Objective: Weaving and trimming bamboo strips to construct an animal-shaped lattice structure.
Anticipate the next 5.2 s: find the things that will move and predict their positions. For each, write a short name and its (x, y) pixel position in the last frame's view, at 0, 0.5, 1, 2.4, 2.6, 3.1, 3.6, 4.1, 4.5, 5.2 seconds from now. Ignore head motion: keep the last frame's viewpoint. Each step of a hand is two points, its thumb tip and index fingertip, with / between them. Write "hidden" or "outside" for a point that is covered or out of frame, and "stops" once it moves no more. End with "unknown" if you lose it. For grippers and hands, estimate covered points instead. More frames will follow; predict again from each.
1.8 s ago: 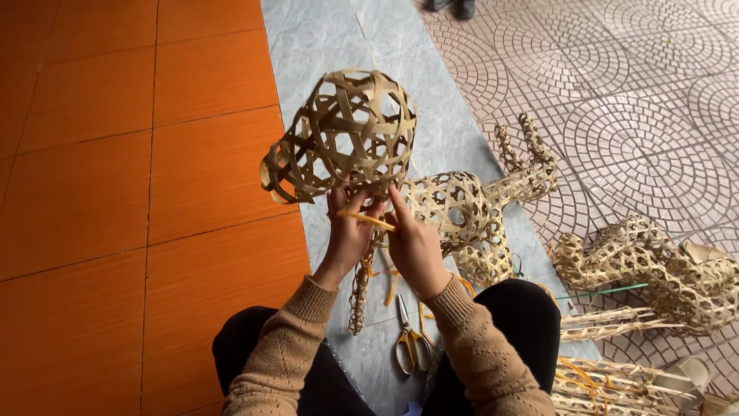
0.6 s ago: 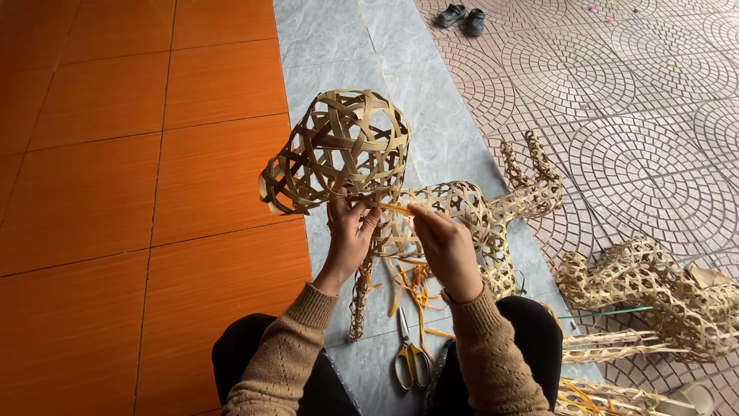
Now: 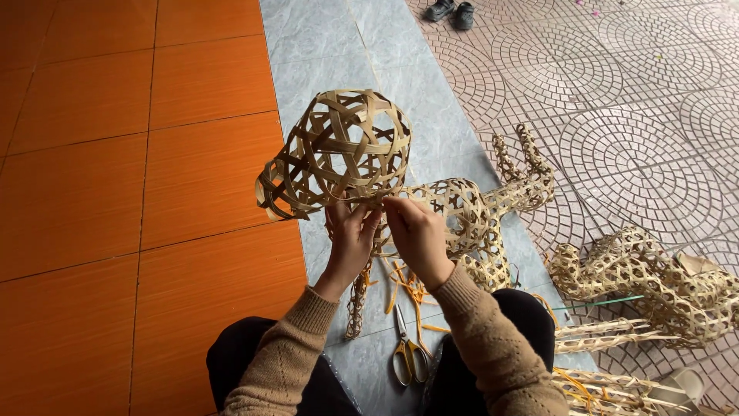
woven bamboo animal frame: (393, 208) (394, 207) (396, 206) (389, 204) (398, 206) (403, 208) (408, 209) (409, 213) (403, 212) (411, 213)
orange tying strip: (387, 202) (372, 206) (372, 206) (367, 213) (359, 254) (348, 257) (360, 263) (361, 276) (379, 267) (361, 280)
left hand: (379, 217)/(381, 212) (379, 215)/(378, 218) (360, 211)/(368, 202) (365, 222)/(365, 221) (367, 228)/(367, 230) (366, 234)/(361, 239) (359, 220)/(355, 213) (358, 218)/(357, 212) (377, 236)/(372, 244) (389, 233)/(392, 241)
right hand: (385, 206)/(381, 202) (380, 205)/(371, 204) (379, 205)/(372, 213) (376, 235)/(364, 208) (385, 223)/(365, 209) (377, 225)/(376, 230) (376, 227)/(365, 207) (379, 216)/(384, 216) (393, 214)/(392, 216) (392, 233)/(383, 231)

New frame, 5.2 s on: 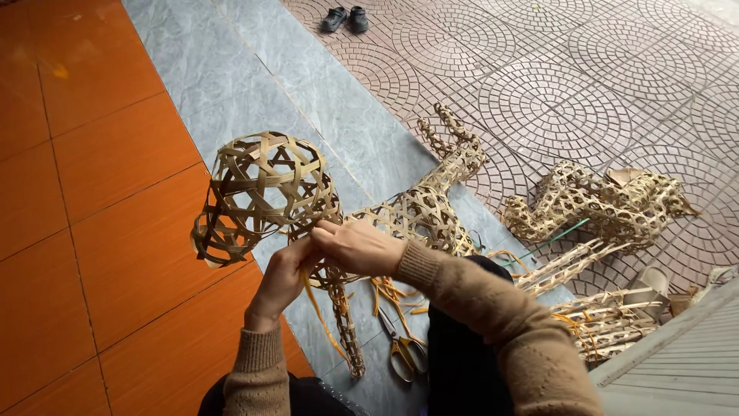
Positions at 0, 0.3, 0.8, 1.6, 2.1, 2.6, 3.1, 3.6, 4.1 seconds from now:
woven bamboo animal frame: (341, 220) (342, 217) (341, 227) (339, 226) (336, 227) (333, 227) (340, 233) (336, 230) (321, 237)
yellow-handled scissors: (401, 349) (401, 349) (401, 349) (401, 349) (401, 349) (401, 349) (401, 349) (404, 342) (360, 338)
orange tying strip: (314, 300) (331, 292) (345, 254) (345, 206) (316, 235) (320, 220) (307, 244) (290, 319) (269, 319)
left hand: (324, 247)/(330, 253) (326, 248)/(326, 254) (315, 241)/(316, 240) (309, 246)/(297, 229) (307, 244)/(305, 240) (312, 249)/(315, 254) (312, 246)/(305, 259) (281, 235)/(290, 245) (262, 241)/(273, 251)
right hand: (330, 244)/(322, 245) (334, 235)/(320, 240) (319, 254)/(321, 257) (319, 245)/(312, 239) (313, 244)/(305, 244) (320, 220)/(321, 218) (326, 302)/(317, 290) (409, 353)/(406, 347) (352, 351)/(354, 343)

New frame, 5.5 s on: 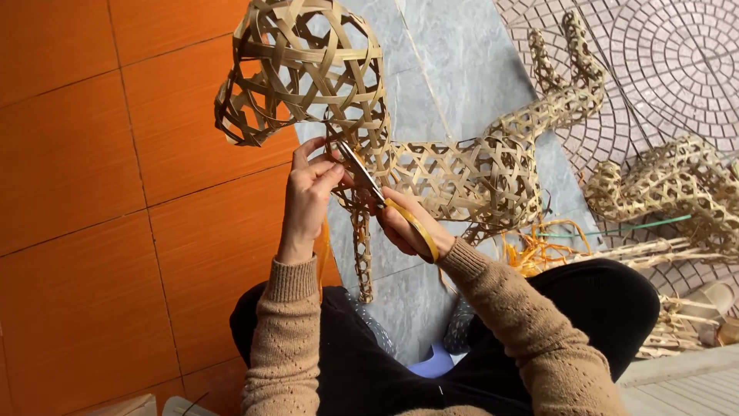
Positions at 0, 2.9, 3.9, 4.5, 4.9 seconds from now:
woven bamboo animal frame: (416, 173) (353, 170) (381, 168) stops
yellow-handled scissors: (387, 206) (407, 293) stops
orange tying strip: (324, 237) hidden (339, 276) stops
narrow woven bamboo tube: hidden (664, 272) (377, 106) (335, 175) (237, 151)
left hand: (341, 167)/(350, 180) (331, 185)/(322, 193) (371, 142)/(353, 107) (241, 103)/(254, 78) (239, 121)/(234, 80)
right hand: (384, 207)/(368, 209) (586, 268)/(593, 270) (432, 163)/(415, 147) (402, 221)/(402, 224) (393, 154)/(381, 138)

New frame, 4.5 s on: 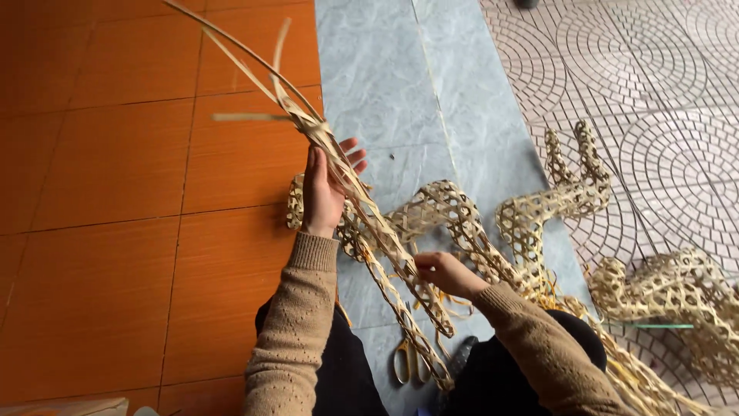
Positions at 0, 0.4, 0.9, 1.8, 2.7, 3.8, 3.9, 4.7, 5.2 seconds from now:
narrow woven bamboo tube: (372, 220) (320, 181) (337, 270) (323, 266) (326, 267) (342, 254) (388, 222) (384, 258) (418, 286)
left hand: (315, 148)/(328, 131) (331, 160)/(331, 131) (433, 211)/(430, 186) (415, 200)/(412, 184) (420, 212)/(417, 196) (409, 212)/(401, 202) (410, 208)/(403, 203) (415, 242)/(421, 252) (449, 269)/(451, 293)
right hand: (420, 275)/(419, 277) (428, 211)/(419, 196) (433, 210)/(440, 205) (430, 220)/(428, 220) (436, 211)/(432, 206) (409, 241)/(398, 239) (408, 249)/(396, 247) (462, 255)/(454, 255) (446, 252)/(444, 240)

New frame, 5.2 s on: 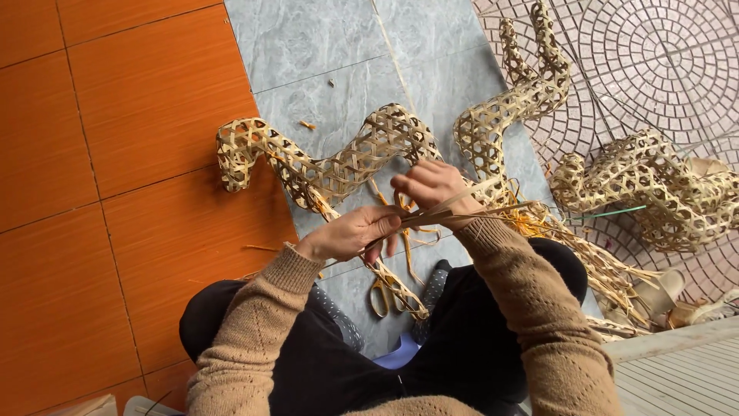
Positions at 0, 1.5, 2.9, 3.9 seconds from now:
orange tying strip: (263, 248) (263, 248) (291, 257) (354, 139)
narrow woven bamboo tube: (369, 237) (312, 209) (209, 151) (239, 266)
left hand: (399, 212)/(406, 236) (356, 166)/(362, 156) (199, 154)/(208, 154) (358, 170)/(349, 127)
right hand: (393, 194)/(389, 180) (358, 199)/(363, 176) (312, 272)/(306, 271) (363, 149)/(359, 138)

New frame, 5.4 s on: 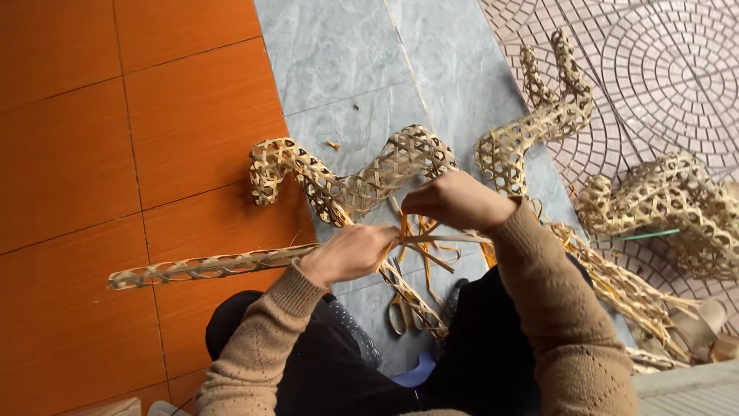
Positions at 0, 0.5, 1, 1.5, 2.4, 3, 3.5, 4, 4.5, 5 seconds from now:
orange tying strip: (404, 225) (347, 207) (368, 198) (359, 229) (362, 235) (364, 239) (364, 245) (378, 239) (375, 229) hidden
narrow woven bamboo tube: (254, 261) (260, 266) (317, 316) (372, 331) (374, 329) (370, 330) (365, 332) (362, 328) (364, 327) (366, 336)
left hand: (388, 240)/(401, 239) (371, 196)/(379, 204) (377, 202)/(389, 211) (380, 235)/(381, 234) (395, 239)/(386, 239) (376, 229)/(368, 236) (378, 237)/(373, 245) (362, 254)/(352, 269) (376, 230)/(380, 241) (395, 248)/(388, 244)
right hand: (407, 206)/(401, 210) (392, 197)/(381, 205) (385, 201)/(379, 202) (389, 240)/(375, 240) (387, 236)/(388, 236) (386, 240)/(371, 234) (384, 246)/(379, 243) (388, 221)/(393, 225) (377, 246)/(382, 242) (378, 256)/(382, 255)

